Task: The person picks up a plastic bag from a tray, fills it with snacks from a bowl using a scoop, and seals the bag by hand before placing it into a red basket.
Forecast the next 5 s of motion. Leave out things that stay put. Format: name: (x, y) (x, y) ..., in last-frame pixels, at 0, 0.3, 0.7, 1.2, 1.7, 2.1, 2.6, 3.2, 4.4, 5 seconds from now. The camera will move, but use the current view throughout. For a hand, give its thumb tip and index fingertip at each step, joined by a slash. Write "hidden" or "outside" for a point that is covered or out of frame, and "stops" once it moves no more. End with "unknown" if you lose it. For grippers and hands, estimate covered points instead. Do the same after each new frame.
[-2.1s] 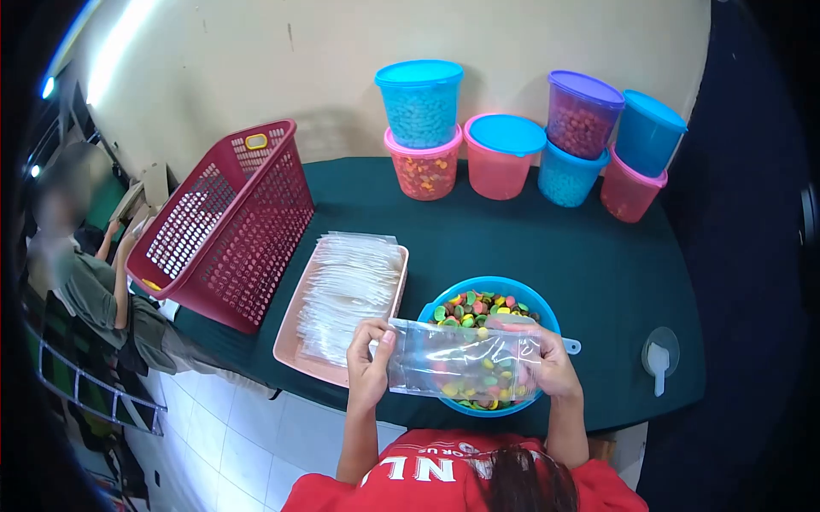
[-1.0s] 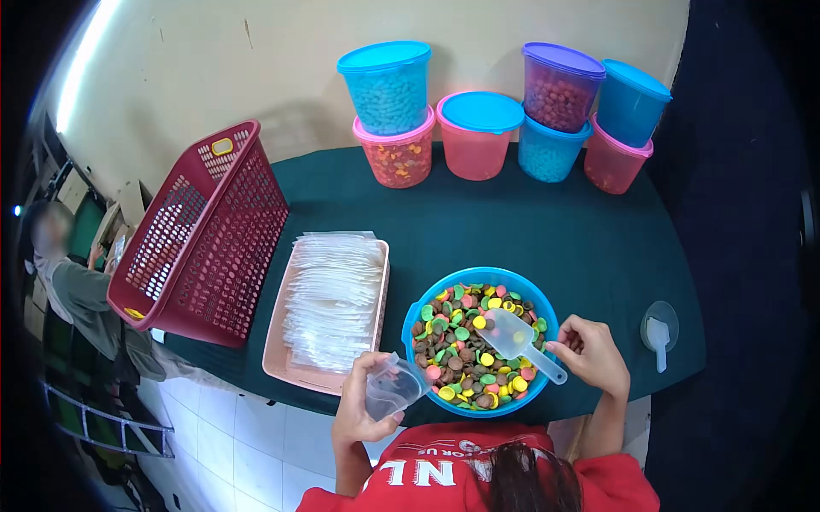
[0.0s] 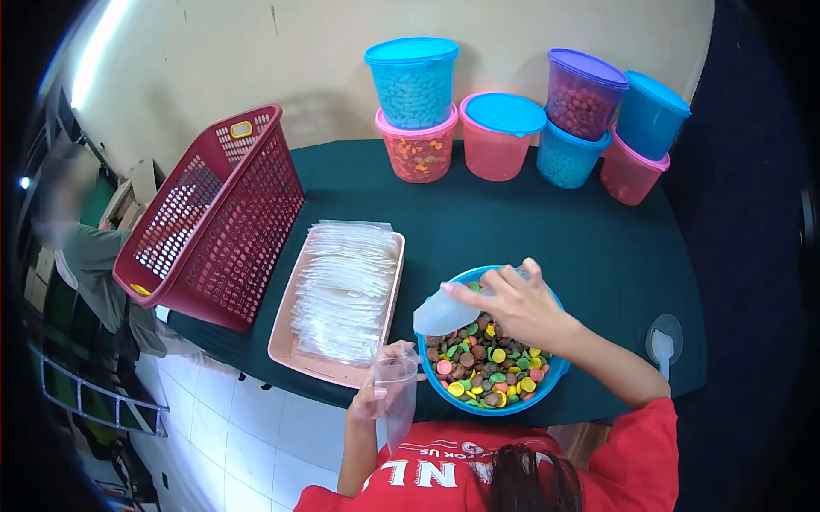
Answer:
clear plastic zip bag: (396, 394) (395, 402) (399, 405) (387, 397) (389, 394) (392, 399) (402, 392) (395, 383) (445, 364) (390, 369)
translucent plastic scoop: (452, 308) (468, 318) (442, 329) (445, 319) (486, 282) (461, 276) (479, 240) (506, 310) (473, 328) (593, 293)
left hand: (381, 394)/(402, 346) (377, 399)/(408, 357) (378, 403)/(417, 366) (359, 386)/(394, 348) (369, 396)/(397, 351) (379, 409)/(401, 353) (391, 408)/(407, 351) (392, 408)/(391, 350) (474, 388)/(448, 322) (413, 390)/(378, 329)
right hand: (493, 304)/(453, 288) (505, 312)/(467, 307) (461, 328)/(432, 327) (460, 314)/(445, 316) (520, 273)/(491, 261) (488, 284)/(460, 255) (475, 287)/(481, 279) (517, 304)/(529, 305) (504, 330)/(515, 318) (562, 331)/(567, 314)

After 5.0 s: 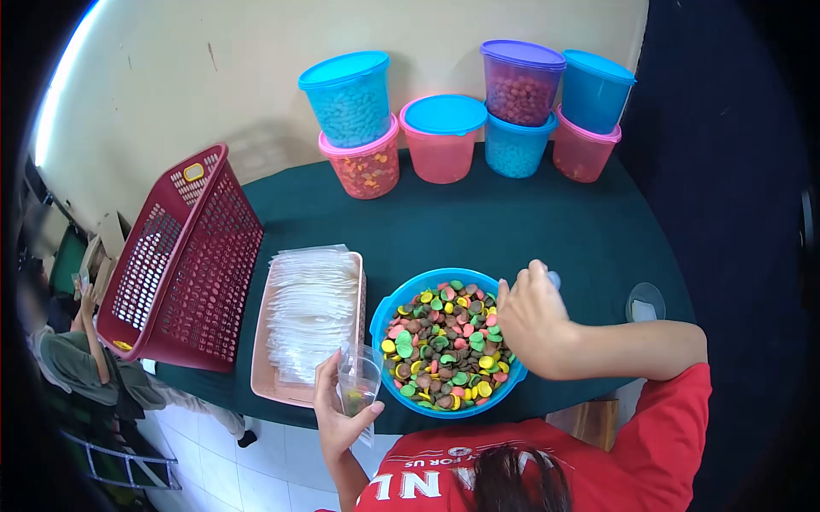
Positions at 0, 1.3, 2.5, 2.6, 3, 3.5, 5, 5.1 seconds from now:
clear plastic zip bag: (359, 388) (363, 388) (361, 386) (366, 384) (364, 385) (361, 386) (406, 384) (401, 385)
translucent plastic scoop: (548, 282) (489, 319) (494, 335) (498, 333) (494, 336) (461, 345) (466, 334) (484, 307)
right hand: (524, 325)/(527, 306) (431, 370)/(415, 342) (508, 366)/(515, 308) (501, 358)/(509, 305) (511, 354)/(509, 315) (463, 368)/(463, 324) (495, 358)/(467, 313) (503, 344)/(488, 290)

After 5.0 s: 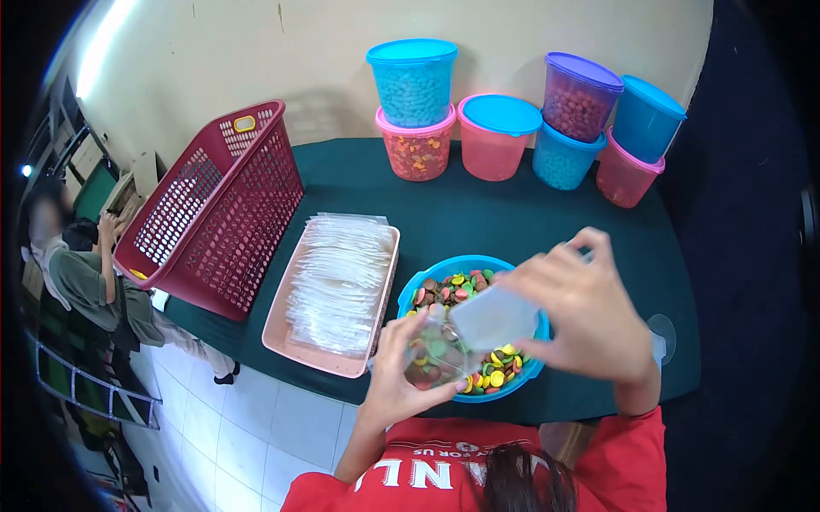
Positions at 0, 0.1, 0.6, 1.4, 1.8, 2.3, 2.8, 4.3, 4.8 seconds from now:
clear plastic zip bag: (429, 355) (424, 355) (463, 376) (364, 496) outside (229, 498) (162, 418) (158, 277) hidden
translucent plastic scoop: (497, 316) (517, 295) (502, 322) stops
left hand: (460, 385)/(425, 314) (454, 385)/(411, 316) (491, 406)/(423, 338) (338, 479)/(341, 482) (268, 503)/(268, 500) (221, 486)/(222, 484) (155, 417)/(158, 415) (122, 286)/(132, 276) (306, 349)/(306, 342)
right hand: (525, 339)/(510, 288) (533, 328)/(530, 272) (492, 367)/(483, 348) (363, 480)/(355, 473) (273, 509)/(264, 498) (223, 482)/(225, 481) (169, 401)/(171, 394) (227, 355)/(235, 353) (310, 454)/(321, 452)

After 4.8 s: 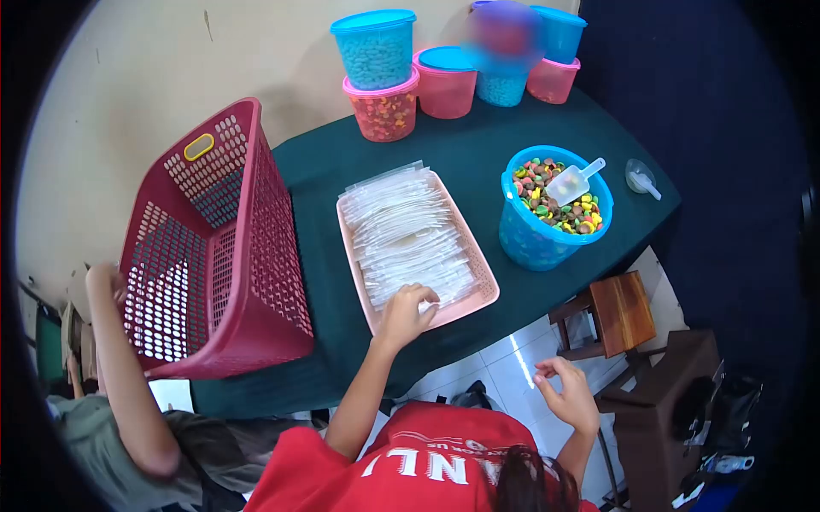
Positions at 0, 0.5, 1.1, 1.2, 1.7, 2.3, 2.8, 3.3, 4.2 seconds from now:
clear plastic zip bag: hidden (425, 285) (438, 225) (447, 186) (588, 198) (575, 145) (583, 177) stops
left hand: (436, 309)/(431, 302) (433, 304)/(428, 289) (403, 214)/(402, 218) (420, 198)/(417, 201) (564, 215)/(561, 213) (611, 213)/(606, 201) (599, 226)/(597, 220) (561, 202)/(541, 193) (543, 188)/(532, 167)
right hand: (536, 380)/(541, 370) (575, 360)/(575, 351) (613, 260)/(609, 252) (609, 239)/(604, 231) (602, 176)/(588, 166) (612, 174)/(610, 172) (606, 209)/(613, 200) (614, 205)/(614, 191) (605, 189)/(598, 170)

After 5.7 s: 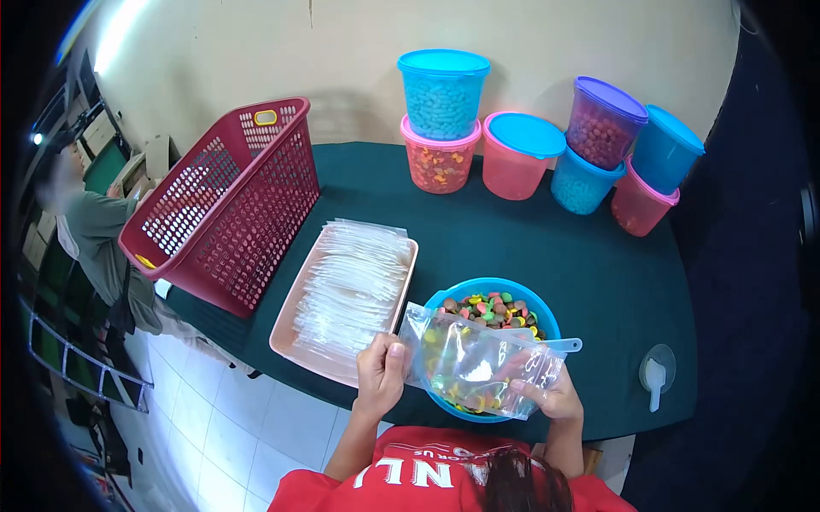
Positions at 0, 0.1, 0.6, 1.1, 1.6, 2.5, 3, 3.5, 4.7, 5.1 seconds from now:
translucent plastic scoop: (519, 344) (519, 344) (519, 344) (519, 344) (519, 344) (504, 346) (479, 292) (452, 306) (501, 315) (515, 322)
clear plastic zip bag: (480, 364) (477, 368) (471, 367) (458, 381) (429, 392) (428, 402) (450, 418) (461, 422) (466, 387) (466, 382)
left hand: (396, 340)/(398, 358) (404, 350)/(400, 360) (387, 346)/(393, 364) (475, 436)/(447, 355) (465, 431)/(464, 357) (439, 433)/(432, 370) (472, 446)/(449, 385) (490, 448)/(448, 392) (508, 397)/(459, 348) (501, 399)/(449, 352)
right hand: (514, 383)/(509, 359) (516, 384)/(507, 357) (518, 371)/(505, 346) (496, 375)/(481, 349) (461, 394)/(457, 366) (537, 360)/(542, 347) (519, 291)/(518, 284) (484, 296)/(466, 290) (529, 289)/(535, 297) (556, 307)/(559, 299)

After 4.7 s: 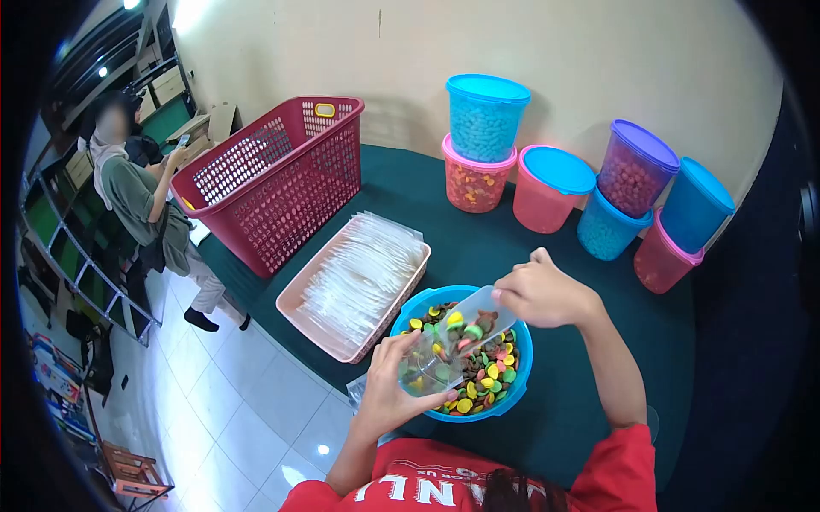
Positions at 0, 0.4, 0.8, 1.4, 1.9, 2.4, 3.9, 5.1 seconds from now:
translucent plastic scoop: (474, 320) (478, 323) (483, 302) (477, 333) (476, 327) (451, 354) (467, 356) (467, 343)
clear plastic zip bag: (416, 370) (417, 366) (397, 384) (398, 386) (408, 380) (418, 379) (409, 386) (349, 389)
left hand: (453, 395)/(420, 333) (446, 394)/(411, 334) (427, 409)/(389, 350) (427, 412)/(391, 352) (434, 407)/(399, 350) (454, 397)/(419, 339) (434, 414)/(402, 351) (294, 378)/(339, 345)
right hand: (497, 297)/(506, 308) (510, 314)/(517, 308) (502, 299)/(504, 290) (489, 321)/(499, 325) (490, 313)/(497, 325) (475, 340)/(482, 337) (482, 344)/(491, 355) (487, 339)/(495, 316)

